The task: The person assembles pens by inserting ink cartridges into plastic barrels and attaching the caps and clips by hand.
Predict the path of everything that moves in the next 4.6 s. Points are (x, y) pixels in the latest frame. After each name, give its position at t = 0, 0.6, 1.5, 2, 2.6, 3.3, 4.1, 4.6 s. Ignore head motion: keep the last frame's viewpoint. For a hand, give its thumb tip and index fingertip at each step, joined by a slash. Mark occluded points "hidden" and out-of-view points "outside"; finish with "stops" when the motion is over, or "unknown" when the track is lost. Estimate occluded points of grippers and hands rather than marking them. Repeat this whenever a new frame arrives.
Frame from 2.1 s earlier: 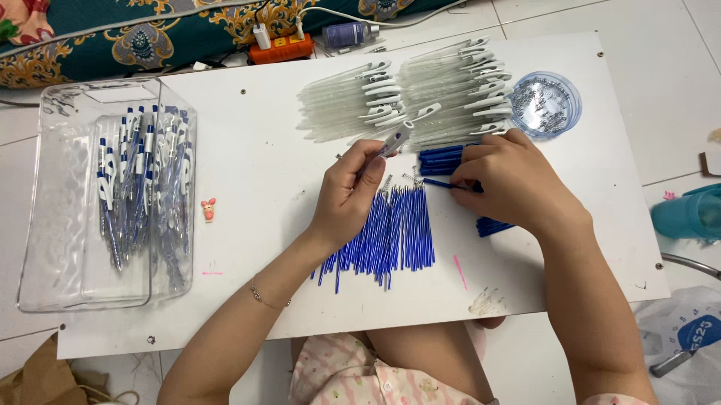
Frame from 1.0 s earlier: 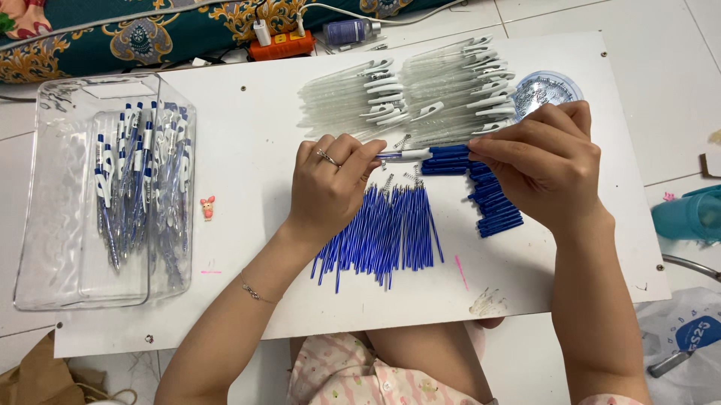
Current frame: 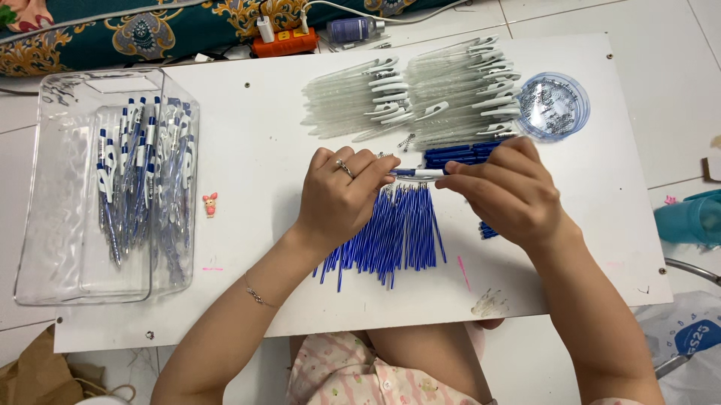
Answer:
clear pen barrel with white clip: (402, 173) (144, 107) hidden hidden hidden hidden hidden hidden
blue pen plunger cap: (437, 173) (156, 81) hidden hidden hidden hidden hidden hidden
clear pen barrel with white clip: (415, 118) (415, 118) (415, 118) (415, 118) (403, 105) (388, 126) (412, 184) (412, 186)
left hand: (394, 171)/(397, 160) (136, 151)/(107, 117) (375, 145)/(375, 142) (376, 128)/(376, 137) (361, 124)/(373, 119) (381, 163)/(380, 157) (420, 203)/(421, 219) (420, 205)/(423, 220)
right hand: (444, 170)/(442, 183) (446, 150)/(447, 142) (409, 178)/(418, 176) (422, 161)/(424, 156) (432, 197)/(418, 192) (428, 192)/(421, 196) (460, 141)/(451, 133) (459, 146)/(451, 138)

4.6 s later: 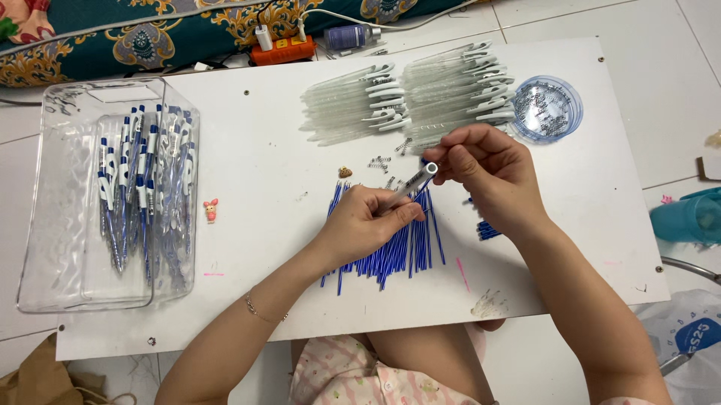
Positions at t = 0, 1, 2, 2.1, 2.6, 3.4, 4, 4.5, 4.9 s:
clear pen barrel with white clip: (408, 189) (414, 170) (389, 158) (393, 159) (395, 164) (410, 196) (408, 200) (397, 203) (395, 201)
thin blue ink cartridge: (444, 159) (516, 116) (388, 160) (391, 163) (393, 166) (407, 197) (405, 201) (394, 204) (393, 201)
blue pen plunger cap: hidden hidden hidden hidden (456, 139) (454, 175) (450, 178) (428, 192) (435, 184)
left hand: (416, 207)/(419, 222) (404, 186)/(418, 201) (384, 176)/(403, 194) (386, 178)/(405, 194) (392, 177)/(399, 199) (402, 195)/(395, 235) (400, 199)/(394, 242) (392, 203)/(384, 243) (390, 198)/(381, 239)
right hand: (453, 148)/(445, 141) (491, 131)/(467, 125) (448, 177)/(446, 173) (451, 178)/(450, 173) (464, 140)/(461, 136) (459, 161)/(460, 157) (456, 164)/(458, 163) (421, 189)/(427, 186) (436, 183)/(439, 178)

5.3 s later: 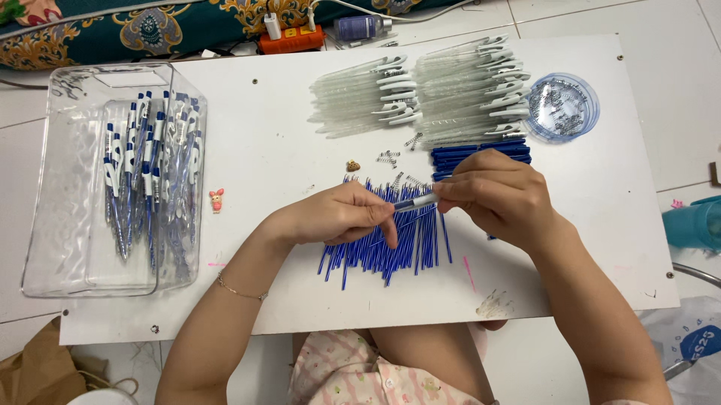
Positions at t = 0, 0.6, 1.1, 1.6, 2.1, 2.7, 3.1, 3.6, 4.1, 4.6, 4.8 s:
clear pen barrel with white clip: (400, 206) (401, 184) hidden hidden hidden hidden hidden hidden hidden hidden hidden
blue pen plunger cap: (434, 197) (435, 170) hidden hidden hidden hidden hidden hidden hidden hidden hidden
thin blue ink cartridge: hidden hidden hidden hidden hidden hidden hidden hidden (398, 204) (457, 161) (469, 151)
small metal spring: hidden hidden hidden hidden (425, 159) (419, 169) (408, 185) (406, 187) hidden hidden hidden
left hand: (394, 205)/(392, 248) (383, 190)/(400, 219) (142, 169)/(109, 157) (327, 170)/(307, 186) (348, 216)/(339, 225) (369, 199)/(367, 207) (381, 206)/(384, 208) (382, 209)/(387, 204) (386, 210)/(387, 211) (344, 144)/(345, 136) (331, 140)/(338, 139)
right hand: (434, 197)/(438, 194) (448, 184)/(440, 165) (417, 180)/(422, 177) (416, 175)/(420, 175) (432, 158)/(436, 160) (426, 161)/(423, 164) (417, 176)/(414, 183) (417, 178)/(413, 185) (401, 200)/(401, 203) (446, 158)/(446, 157) (447, 152)/(451, 157)

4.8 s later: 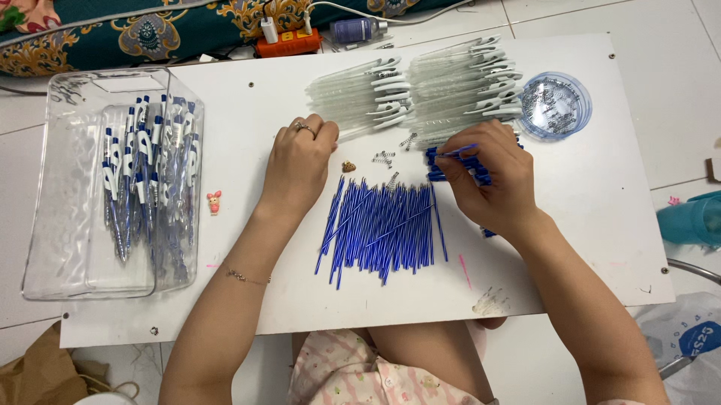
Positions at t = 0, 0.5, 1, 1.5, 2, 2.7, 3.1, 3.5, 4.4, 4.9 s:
clear pen barrel with white clip: (367, 128) (363, 124) (406, 152) (410, 156) (391, 150) (396, 137) (392, 135) (395, 147) (390, 149) (398, 155)
thin blue ink cartridge: (460, 150) (503, 112) (515, 114) (485, 127) (386, 157) (388, 138) (385, 135) (391, 147) (387, 148) (394, 154)
blue pen plunger cap: hidden hidden hidden hidden (465, 176) (474, 130) (471, 134) (454, 149) (445, 150) (444, 154)
left hand: (325, 141)/(332, 141) (305, 160)/(336, 138) (342, 178)/(378, 172) (360, 177)/(391, 177) (365, 177)/(396, 174) (355, 143)/(373, 131) (330, 150)/(364, 127) (337, 146)/(365, 134) (350, 146)/(367, 137) (357, 149)/(376, 146)
right hand: (438, 151)/(442, 155) (458, 137)/(456, 129) (467, 131)/(465, 125) (452, 159)/(445, 135) (462, 189)/(468, 178) (498, 127)/(503, 133) (505, 124)/(505, 137) (488, 131)/(475, 151) (463, 139)/(455, 149) (459, 145)/(449, 151)

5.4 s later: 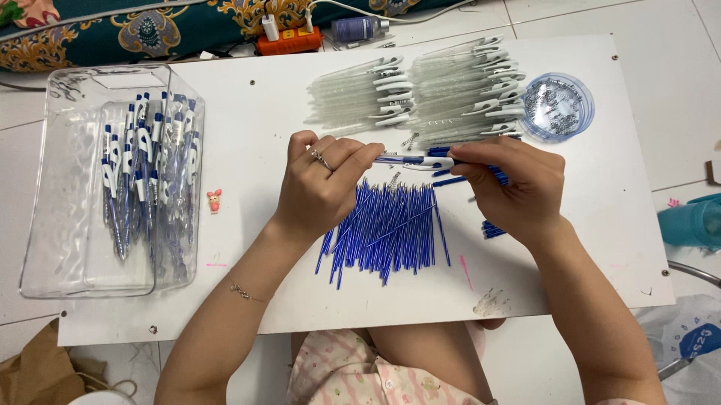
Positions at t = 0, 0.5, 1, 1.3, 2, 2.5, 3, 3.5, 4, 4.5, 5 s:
clear pen barrel with white clip: (408, 161) (99, 98) hidden hidden hidden hidden hidden hidden hidden hidden hidden
thin blue ink cartridge: (401, 160) (100, 101) hidden hidden hidden hidden hidden hidden hidden hidden hidden
blue pen plunger cap: (454, 163) (85, 61) hidden hidden hidden hidden hidden hidden hidden hidden hidden
clear pen barrel with white clip: (357, 128) (357, 128) (357, 128) (357, 128) (357, 128) (357, 128) (357, 128) (357, 128) (370, 134) (403, 145) (412, 161)
thin blue ink cartridge: (400, 226) (400, 226) (400, 226) (400, 226) (458, 196) (465, 206) (461, 199) (496, 173) (495, 173) (533, 144) (503, 151)
small metal spring: hidden hidden hidden hidden (385, 158) (405, 176) (415, 182) hidden hidden hidden hidden
left hand: (362, 150)/(382, 148) (135, 149)/(111, 116) (294, 138)/(297, 136) (405, 192)/(394, 178) (383, 155)/(383, 140) (395, 167)/(403, 161) (411, 182)/(415, 177) (349, 143)/(351, 129) (335, 143)/(340, 137) (348, 153)/(377, 149) (359, 161)/(394, 160)
right hand: (455, 158)/(454, 147) (452, 149)/(442, 155) (439, 178)/(435, 177) (432, 216)/(426, 209) (439, 188)/(434, 184) (438, 193)/(447, 205) (430, 183)/(432, 194) (460, 160)/(466, 165) (462, 158)/(463, 165) (488, 146)/(498, 144) (459, 158)/(462, 149)

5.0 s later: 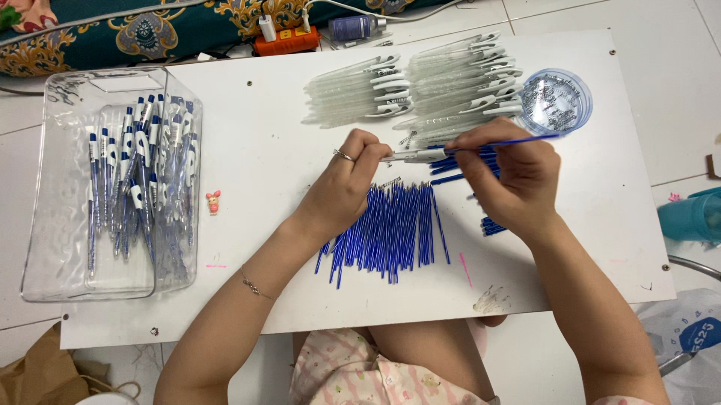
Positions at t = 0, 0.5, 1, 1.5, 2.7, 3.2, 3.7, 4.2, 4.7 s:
clear pen barrel with white clip: (408, 156) (364, 127) (388, 140) (395, 148) (393, 161) (398, 166) (319, 109) hidden hidden
thin blue ink cartridge: (498, 144) (376, 71) (383, 142) (390, 148) (389, 160) (396, 166) (321, 108) hidden hidden
blue pen plunger cap: (453, 178) (453, 178) (471, 148) (452, 146) (437, 162) (434, 168) (339, 107) hidden hidden
left hand: (356, 158)/(391, 157) (351, 148)/(373, 140) (363, 147)/(378, 135) (354, 146)/(379, 136) (366, 150)/(391, 139) (379, 156)/(396, 149) (300, 118)/(309, 104) (159, 154)/(119, 120) (389, 183)/(391, 178)
right hand: (455, 153)/(458, 144) (462, 184)/(459, 176) (473, 154)/(472, 148) (477, 138)/(474, 145) (445, 155)/(442, 159) (430, 170)/(429, 158) (429, 157)/(437, 128) (442, 156)/(437, 163) (455, 173)/(452, 168)

